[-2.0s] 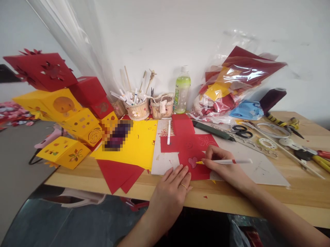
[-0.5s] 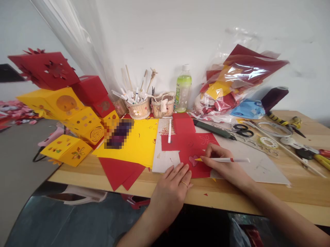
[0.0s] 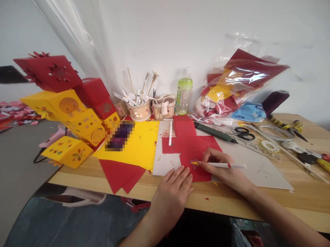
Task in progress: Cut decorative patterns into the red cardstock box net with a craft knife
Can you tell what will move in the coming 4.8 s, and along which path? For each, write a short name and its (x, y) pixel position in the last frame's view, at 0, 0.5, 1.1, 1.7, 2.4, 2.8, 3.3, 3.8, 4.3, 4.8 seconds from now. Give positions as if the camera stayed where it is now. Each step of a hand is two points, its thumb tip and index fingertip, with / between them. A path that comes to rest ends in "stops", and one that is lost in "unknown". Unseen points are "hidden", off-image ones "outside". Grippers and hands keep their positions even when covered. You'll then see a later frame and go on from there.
white marker with yellow tip: (219, 165) (220, 164) (218, 163) (223, 163) (226, 161) stops
right hand: (198, 160)/(207, 166) (199, 159)/(208, 165) (199, 159)/(207, 164) (201, 157)/(210, 164) (203, 156)/(213, 162) (202, 157)/(212, 163) (202, 155)/(211, 161) (203, 156)/(212, 162) stops

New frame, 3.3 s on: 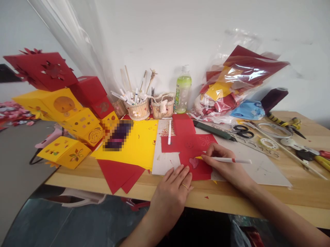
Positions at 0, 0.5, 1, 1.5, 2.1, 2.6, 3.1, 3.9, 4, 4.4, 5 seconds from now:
right hand: (202, 154)/(211, 160) (202, 154)/(212, 161) (203, 154)/(213, 161) (203, 156)/(213, 162) (201, 160)/(211, 165) stops

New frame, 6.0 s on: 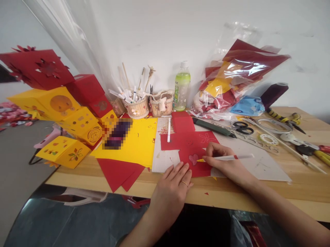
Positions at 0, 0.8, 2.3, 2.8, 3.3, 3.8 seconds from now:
white marker with yellow tip: (225, 158) (226, 156) (227, 157) (225, 157) (227, 154) (259, 139)
left hand: (191, 181)/(192, 171) (191, 181)/(193, 172) (192, 181)/(193, 172) (192, 181)/(193, 172) (191, 183)/(193, 173) (157, 198)/(166, 194)
right hand: (202, 155)/(213, 160) (203, 153)/(213, 158) (206, 155)/(215, 159) (206, 156)/(215, 160) (207, 151)/(216, 156) (259, 126)/(255, 140)

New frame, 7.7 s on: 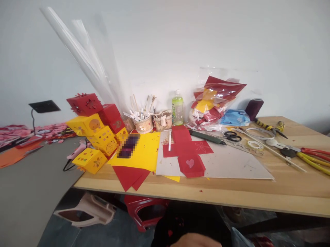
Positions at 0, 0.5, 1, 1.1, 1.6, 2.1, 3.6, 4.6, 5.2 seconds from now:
white marker with yellow tip: hidden hidden (266, 179) (255, 160) (198, 126) (196, 140) (200, 145) (203, 143) (203, 142)

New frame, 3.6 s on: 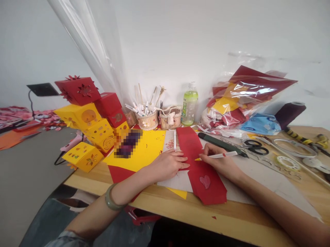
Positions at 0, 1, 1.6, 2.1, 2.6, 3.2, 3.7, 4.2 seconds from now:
white marker with yellow tip: (217, 156) (220, 153) (220, 153) (219, 156) (228, 149) (219, 158) (216, 152) (208, 163)
left hand: (181, 167)/(189, 167) (180, 167)/(189, 168) (181, 167)/(189, 168) (180, 167)/(189, 168) (181, 162)/(190, 162) (190, 162)/(189, 158) (187, 156)/(187, 160) (180, 142)/(187, 147)
right hand: (200, 154)/(208, 159) (203, 152)/(213, 156) (204, 151)/(212, 156) (203, 156)/(212, 159) (208, 143)/(219, 153) (200, 153)/(208, 161) (209, 145)/(212, 155) (196, 160)/(197, 163)

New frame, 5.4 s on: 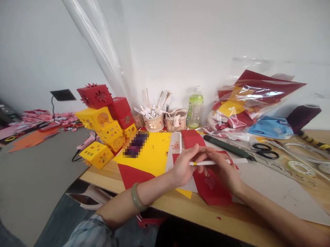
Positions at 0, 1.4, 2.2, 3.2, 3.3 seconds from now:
white marker with yellow tip: (218, 162) (214, 164) (236, 146) (279, 135) (251, 145)
left hand: (199, 144)/(214, 151) (193, 142)/(205, 149) (211, 157)/(212, 155) (185, 154)/(187, 162) (190, 165)/(195, 162)
right hand: (206, 152)/(200, 165) (200, 155)/(199, 167) (221, 144)/(217, 163) (244, 136)/(245, 141) (225, 142)/(226, 148)

